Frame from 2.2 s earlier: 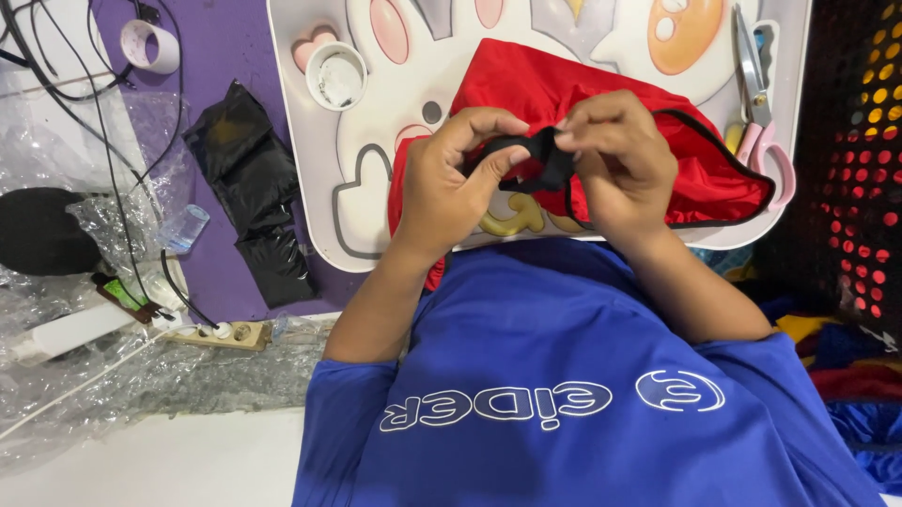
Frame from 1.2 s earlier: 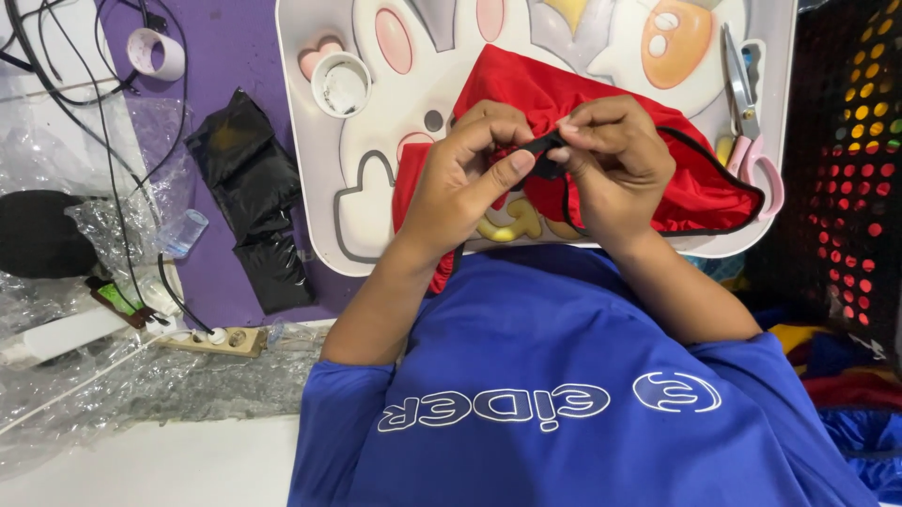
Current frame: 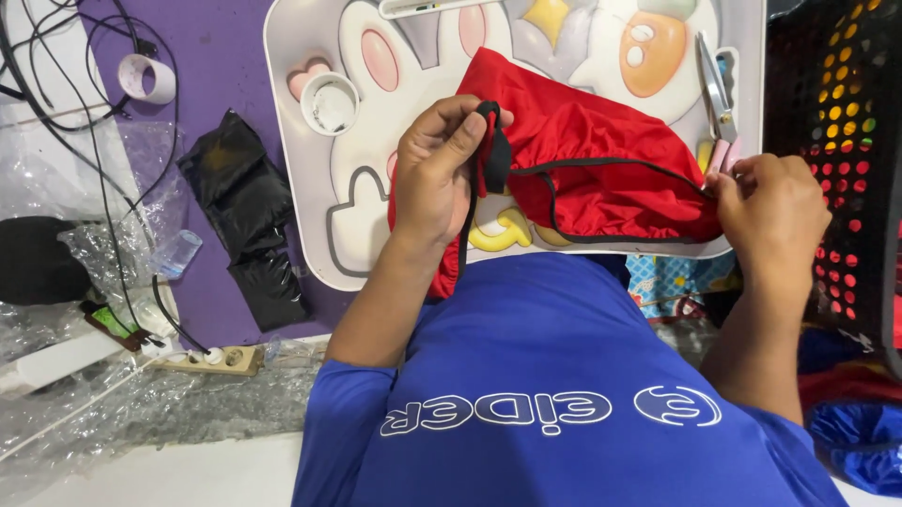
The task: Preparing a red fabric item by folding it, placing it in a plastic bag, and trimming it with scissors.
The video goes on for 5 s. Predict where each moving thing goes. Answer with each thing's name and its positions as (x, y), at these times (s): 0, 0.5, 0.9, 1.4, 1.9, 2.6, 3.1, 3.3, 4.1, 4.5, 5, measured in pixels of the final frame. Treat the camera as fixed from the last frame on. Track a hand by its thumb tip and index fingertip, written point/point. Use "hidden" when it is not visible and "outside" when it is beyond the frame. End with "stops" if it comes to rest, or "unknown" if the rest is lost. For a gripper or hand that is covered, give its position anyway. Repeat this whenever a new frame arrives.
red fabric cover with black trim: (561, 148) (553, 147) (551, 151) (551, 149) (549, 174) (544, 154) (542, 156) (540, 144) (517, 154) stops
pink-handled scissors: (724, 121) (718, 120) (718, 121) (702, 146) (564, 176) (613, 157) (584, 177) (612, 165) (570, 187) stops
left hand: (477, 124)/(484, 103) (487, 127)/(491, 105) (490, 127)/(495, 108) (501, 132)/(507, 111) (510, 136)/(512, 126) (498, 136)/(503, 128) (499, 139)/(503, 124) (503, 134)/(500, 121) (494, 118)/(502, 120) (494, 125)/(505, 128) (491, 126)/(505, 129)
right hand: (723, 176)/(747, 171) (725, 182)/(744, 173) (733, 196)/(757, 175) (670, 237)/(701, 185) (604, 240)/(618, 192) (615, 228)/(636, 199) (613, 246)/(636, 213) (612, 243)/(639, 208) (619, 236)/(636, 208) (633, 225)/(632, 206) (641, 216)/(637, 201)

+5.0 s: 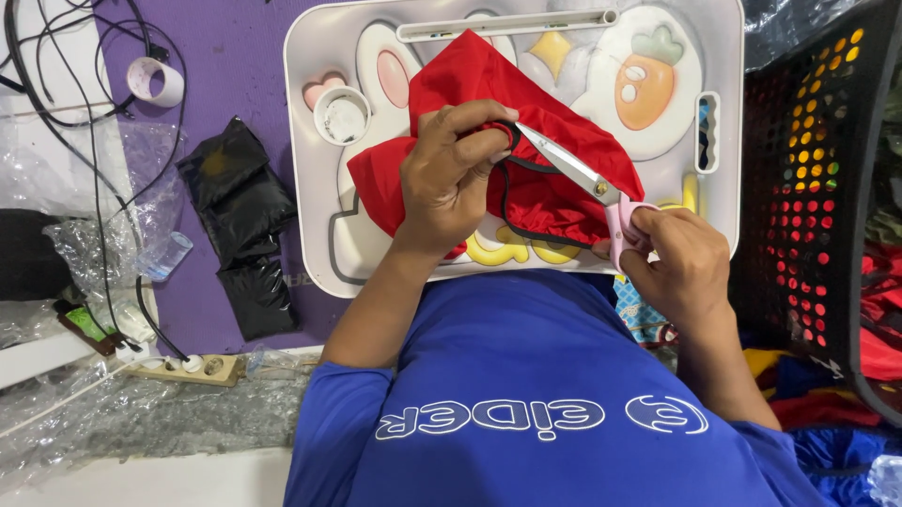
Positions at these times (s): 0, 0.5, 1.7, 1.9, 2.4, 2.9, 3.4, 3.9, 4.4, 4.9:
red fabric cover with black trim: (527, 172) (529, 177) (531, 180) (531, 183) (534, 181) (540, 162) (541, 172) (546, 192) (544, 168) (540, 185)
pink-handled scissors: (602, 189) (592, 193) (590, 190) (589, 190) (592, 188) (646, 168) (613, 190) (600, 199) (644, 176) (611, 208)
left hand: (506, 143)/(519, 146) (507, 145)/(518, 145) (494, 135)/(496, 114) (500, 139)/(498, 119) (504, 144)/(502, 129) (495, 140)/(502, 124) (499, 147)/(511, 137) (509, 158)/(515, 153) (514, 172)/(510, 153) (514, 167)/(510, 150)
right hand: (632, 236)/(630, 221) (614, 241)/(617, 224) (601, 247)/(625, 216) (611, 249)/(621, 220) (621, 239)/(627, 222) (610, 239)/(645, 211) (624, 247)/(641, 217) (627, 249)/(636, 221) (621, 248)/(650, 217) (624, 267)/(641, 236)

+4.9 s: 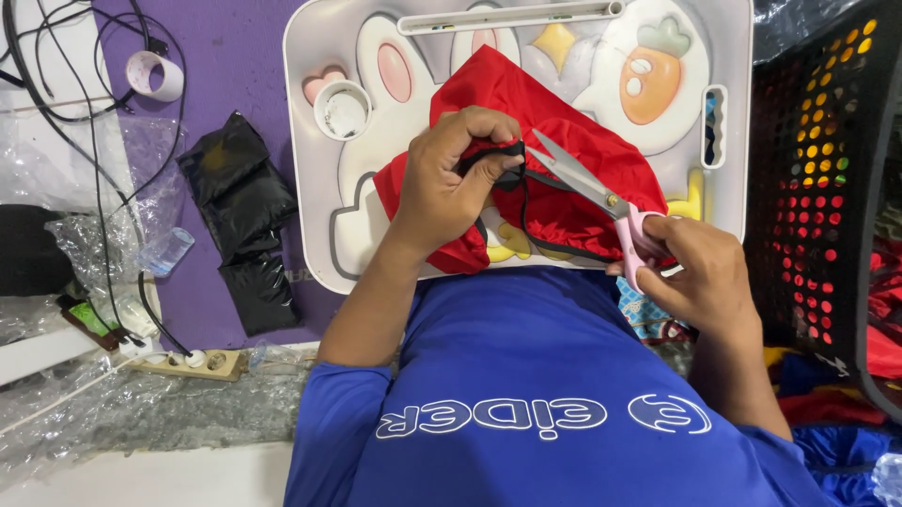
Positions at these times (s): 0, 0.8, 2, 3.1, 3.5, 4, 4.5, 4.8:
red fabric cover with black trim: (541, 180) (542, 184) (550, 164) (561, 186) (556, 174) stops
pink-handled scissors: (615, 203) (620, 204) (639, 175) (640, 92) (635, 169) (636, 187) (644, 191) (644, 192)
left hand: (515, 162)/(511, 144) (513, 166)/(514, 154) (514, 148)/(513, 135) (539, 149)/(540, 122) (522, 139)/(524, 121) (527, 146)/(531, 129) (529, 153)/(536, 138) (529, 157)/(537, 142)
right hand: (627, 264)/(645, 233) (650, 261)/(662, 227) (602, 248)/(628, 217) (579, 182)/(616, 143) (622, 232)/(660, 203) (663, 246)/(678, 212) (686, 248)/(689, 217) (688, 248)/(692, 219)

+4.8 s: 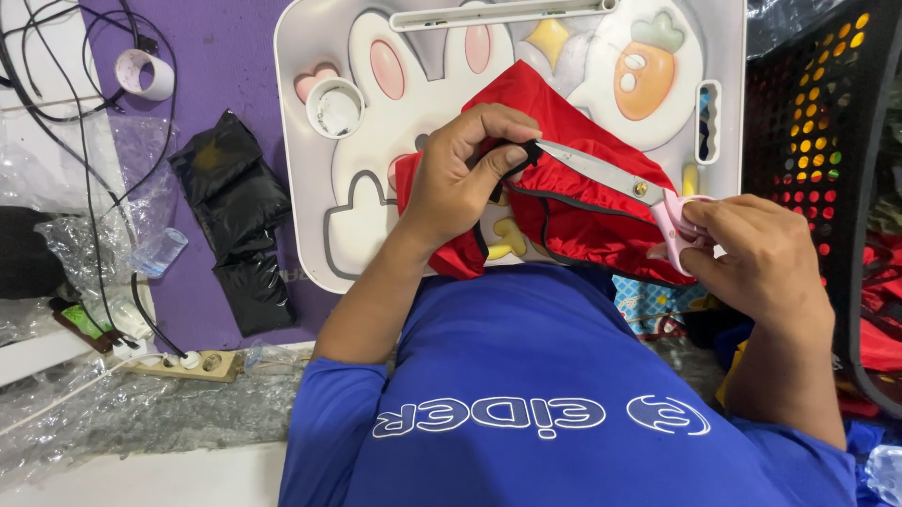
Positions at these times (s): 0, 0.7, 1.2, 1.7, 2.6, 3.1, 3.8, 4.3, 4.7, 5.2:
pink-handled scissors: (640, 189) (639, 195) (639, 197) (688, 176) (647, 77) stops
left hand: (524, 154)/(531, 139) (523, 151)/(529, 137) (522, 158)/(532, 140) (525, 157)/(528, 133) (522, 159)/(522, 129) (506, 156)/(517, 138) (539, 170)/(534, 144) (533, 165)/(538, 137) (536, 166)/(529, 132) (504, 144)/(533, 146)
right hand: (684, 244)/(687, 216) (689, 250)/(685, 221) (678, 251)/(684, 224) (677, 231)/(703, 208) (681, 123)/(692, 122) (675, 128)/(691, 119) (547, 166)/(562, 143) (574, 155)/(560, 141) (568, 163)/(568, 155) (595, 156)/(599, 167)

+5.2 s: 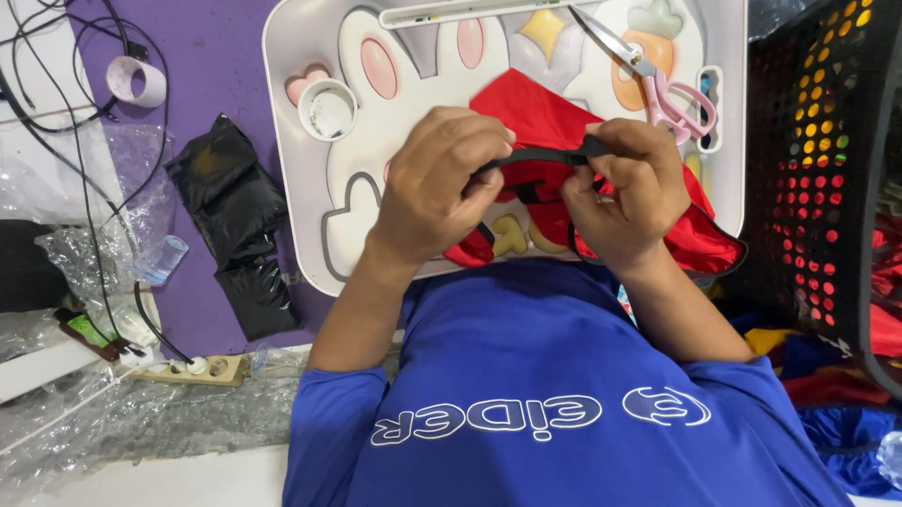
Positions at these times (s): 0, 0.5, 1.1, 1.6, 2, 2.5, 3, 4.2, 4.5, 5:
red fabric cover with black trim: (547, 172) (535, 119) (610, 153) (619, 155) (621, 156) (623, 159) (615, 171) (542, 200) (543, 197) (538, 193)
left hand: (492, 141)/(520, 143) (547, 122)/(551, 117) (624, 186)/(607, 193) (626, 182)/(605, 188) (620, 174)/(602, 181) (616, 176)/(605, 176) (601, 165)/(596, 159) (508, 139)/(522, 156) (506, 136)/(521, 159) (501, 137)/(514, 158)
right hand: (586, 149)/(591, 161) (500, 169)/(513, 163) (318, 334)/(353, 325) (326, 324)/(358, 315) (332, 324)/(355, 315) (331, 325)/(358, 316) (335, 317)/(359, 306) (540, 170)/(534, 171) (554, 161)/(547, 186) (546, 163)/(544, 170)

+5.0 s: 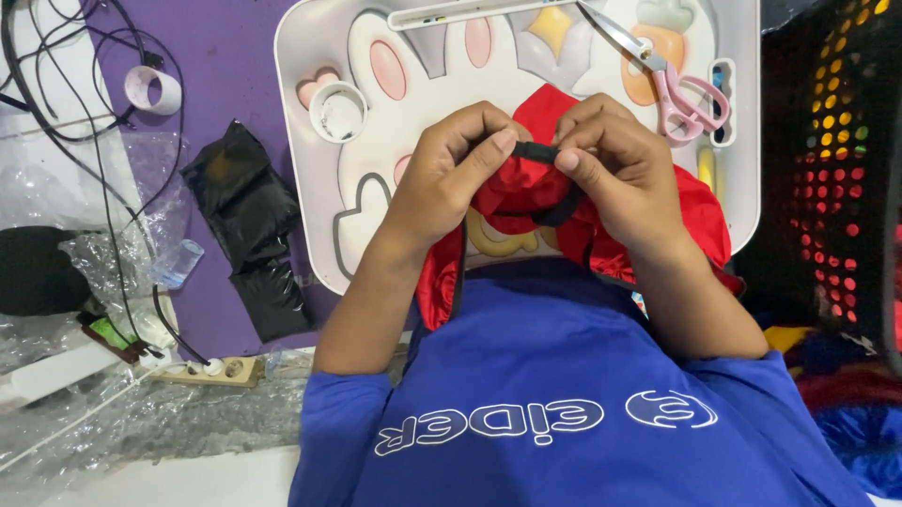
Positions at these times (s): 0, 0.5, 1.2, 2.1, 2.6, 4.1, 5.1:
red fabric cover with black trim: (547, 190) (552, 191) (549, 191) (542, 193) (570, 177) (556, 185) (554, 191)
pink-handled scissors: (650, 56) (650, 56) (650, 56) (650, 56) (650, 56) (633, 169) (614, 178)
left hand: (509, 136)/(522, 156) (518, 163)/(531, 154) (517, 163)/(523, 151) (514, 156)/(524, 153) (501, 141)/(507, 126) (515, 148)/(499, 122) (507, 153)/(474, 121)
right hand: (555, 160)/(553, 167) (571, 147)/(552, 163) (557, 155)/(552, 152) (553, 153)/(555, 146) (701, 104)/(710, 83) (648, 238)/(669, 201) (655, 235)/(663, 204)

